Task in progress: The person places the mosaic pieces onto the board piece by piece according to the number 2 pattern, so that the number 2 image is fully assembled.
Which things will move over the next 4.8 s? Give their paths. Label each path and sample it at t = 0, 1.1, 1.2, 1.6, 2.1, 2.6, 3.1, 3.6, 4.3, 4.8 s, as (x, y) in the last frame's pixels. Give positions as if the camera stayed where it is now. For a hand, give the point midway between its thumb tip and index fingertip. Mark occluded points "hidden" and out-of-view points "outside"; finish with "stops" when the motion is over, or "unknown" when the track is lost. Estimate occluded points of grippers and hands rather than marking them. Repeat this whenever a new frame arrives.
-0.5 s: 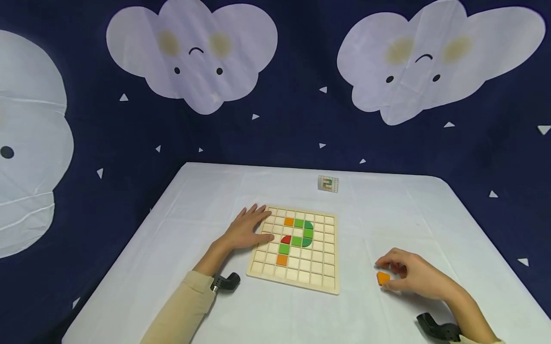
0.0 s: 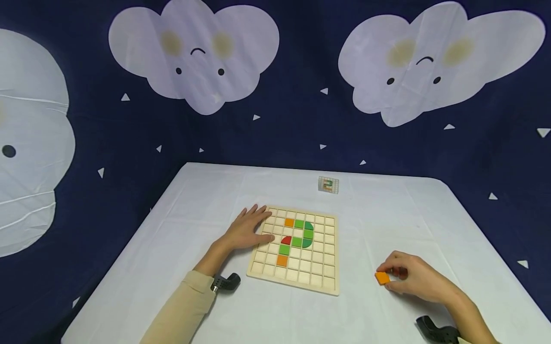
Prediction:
orange square mosaic tile: (382, 277) (366, 264) (362, 263) (349, 260) (327, 258) (307, 258) (295, 260) stops
right hand: (382, 280) (367, 267) (364, 267) (350, 263) (328, 262) (307, 263) (296, 265) (294, 267) (295, 259) (313, 260)

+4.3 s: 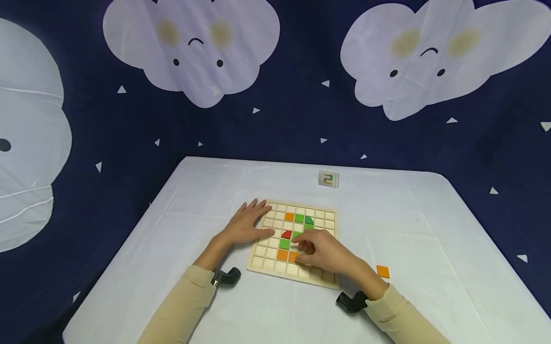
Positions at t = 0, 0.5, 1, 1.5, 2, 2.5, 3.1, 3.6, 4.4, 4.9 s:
orange square mosaic tile: (383, 271) (383, 271) (383, 271) (383, 271) (383, 271) (383, 271) (380, 267) (367, 262) (336, 256) (321, 257)
right hand: (295, 254) (314, 255) (340, 257) (363, 259) (377, 266) (379, 273) (375, 270) (362, 264) (331, 259) (317, 260)

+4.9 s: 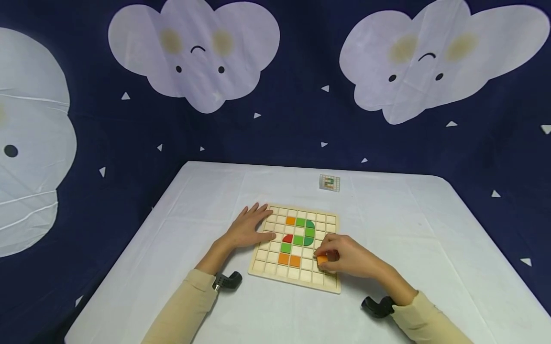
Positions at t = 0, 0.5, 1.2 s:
orange square mosaic tile: (322, 260) (310, 263) hidden
right hand: (317, 263) (306, 266) unknown

